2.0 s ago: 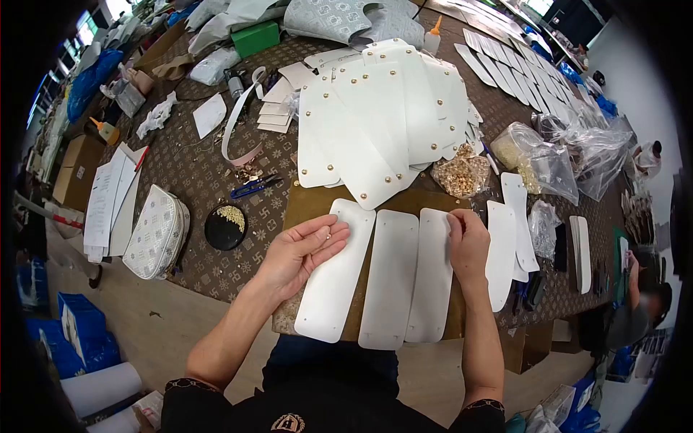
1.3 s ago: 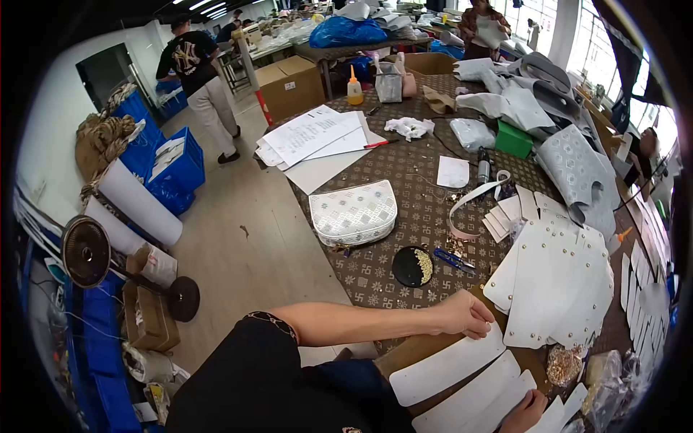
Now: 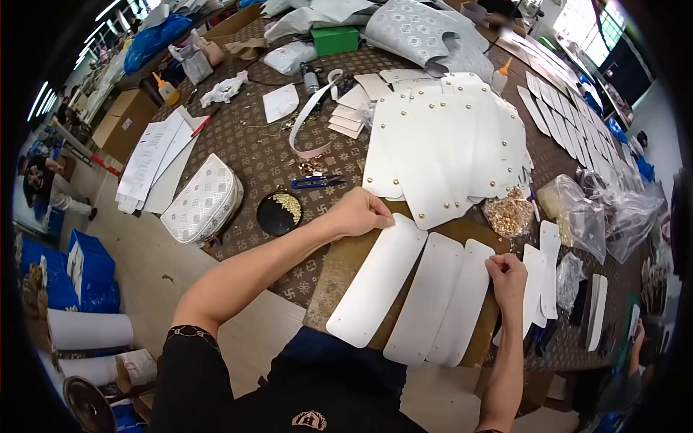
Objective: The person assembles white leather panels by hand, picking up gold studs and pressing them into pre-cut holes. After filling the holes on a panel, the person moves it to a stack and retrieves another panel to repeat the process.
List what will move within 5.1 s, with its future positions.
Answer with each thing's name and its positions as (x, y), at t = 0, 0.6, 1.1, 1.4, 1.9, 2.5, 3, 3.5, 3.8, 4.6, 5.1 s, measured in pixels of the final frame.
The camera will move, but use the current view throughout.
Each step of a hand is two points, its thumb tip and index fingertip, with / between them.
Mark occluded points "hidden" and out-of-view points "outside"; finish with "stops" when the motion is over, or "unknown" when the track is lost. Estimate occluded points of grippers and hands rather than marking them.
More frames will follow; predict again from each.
left hand: (389, 225)/(387, 223) (395, 227)/(392, 224) (392, 225)/(390, 222) (390, 207)/(389, 213) (376, 212)/(389, 209) (410, 235)/(409, 234) (418, 239)/(419, 237) (415, 238)/(414, 236) (420, 240)/(414, 239) (482, 217)/(479, 215) (488, 225)/(485, 219)
right hand: (489, 262)/(492, 263) (499, 254)/(501, 250) (501, 243)/(500, 243) (498, 246)/(500, 250) (483, 255)/(485, 257) (476, 252)/(478, 251) (476, 251)/(479, 251) (473, 252)/(476, 254) (480, 252)/(480, 250) (500, 216)/(497, 213) (510, 211)/(507, 212)

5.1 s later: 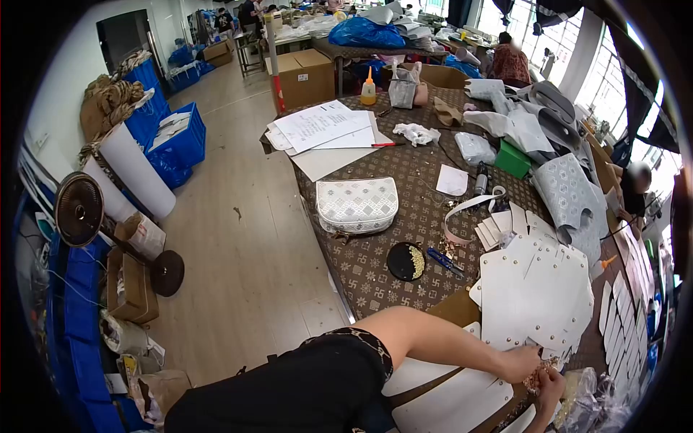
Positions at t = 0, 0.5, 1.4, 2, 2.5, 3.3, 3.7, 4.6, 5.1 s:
handful of gold studs: (537, 370) (513, 370) (457, 364) (423, 352) (412, 333) hidden hidden hidden hidden
left hand: (524, 371)/(524, 366) (515, 358)/(520, 368) (467, 354)/(471, 362) (446, 344)/(444, 354) (435, 326)/(441, 332) (472, 342)/(475, 346) (488, 358)/(488, 356) (484, 364)/(484, 361) (490, 360)/(485, 357)
right hand: (542, 371)/(539, 371) (515, 370)/(515, 365) (496, 381)/(494, 377) (486, 414)/(483, 410) (482, 411)/(484, 408) (491, 379)/(493, 378) (493, 378)/(493, 380) (494, 381)/(494, 381) (493, 385)/(497, 382)

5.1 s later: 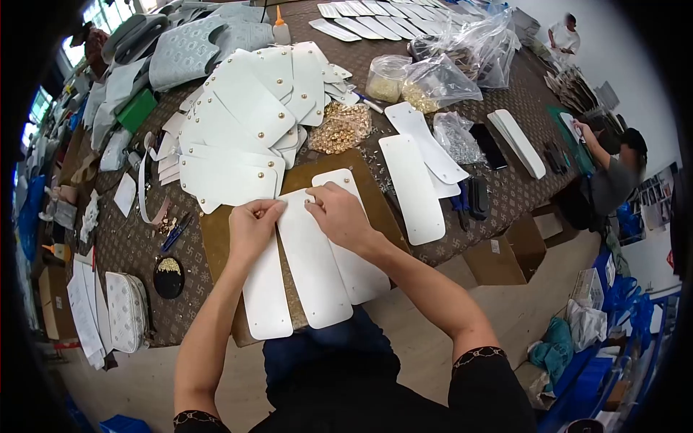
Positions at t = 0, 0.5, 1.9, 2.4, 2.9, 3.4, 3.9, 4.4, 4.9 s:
handful of gold studs: hidden (281, 264) (257, 281) (266, 286) (259, 289) (233, 308) (230, 320) (226, 332) hidden
left hand: (277, 206)/(276, 208) (267, 243)/(280, 231) (247, 268)/(263, 252) (258, 273)/(271, 258) (247, 274)/(264, 265) (225, 284)/(240, 280) (228, 313)/(235, 304) (225, 313)/(234, 305) (235, 320)/(242, 317)
right hand: (311, 204)/(311, 197) (289, 267)/(288, 257) (367, 276)/(363, 271) (385, 279)/(381, 272) stops

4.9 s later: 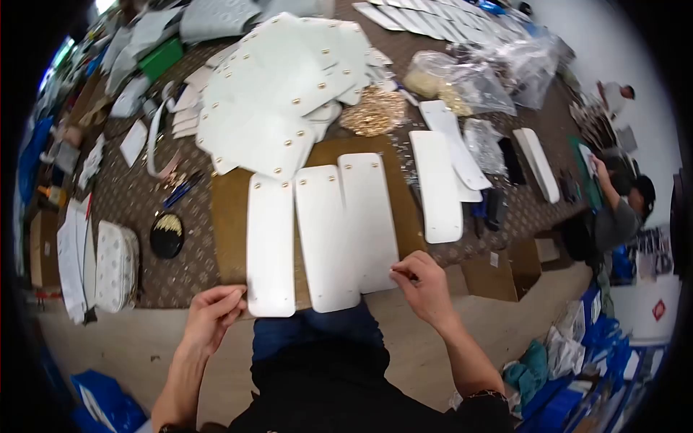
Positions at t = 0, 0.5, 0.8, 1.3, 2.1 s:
white leather panel: (369, 222) (383, 222) (384, 223) (384, 223) (394, 218)
left hand: (236, 292)/(243, 290) (261, 305)/(258, 302) (256, 301)/(253, 297) (255, 298)/(248, 295) (260, 279)/(273, 283)
right hand: (395, 272)/(398, 268) (399, 275)/(402, 272) (399, 275)/(403, 273) (398, 273)/(402, 271) (364, 299)/(369, 286)

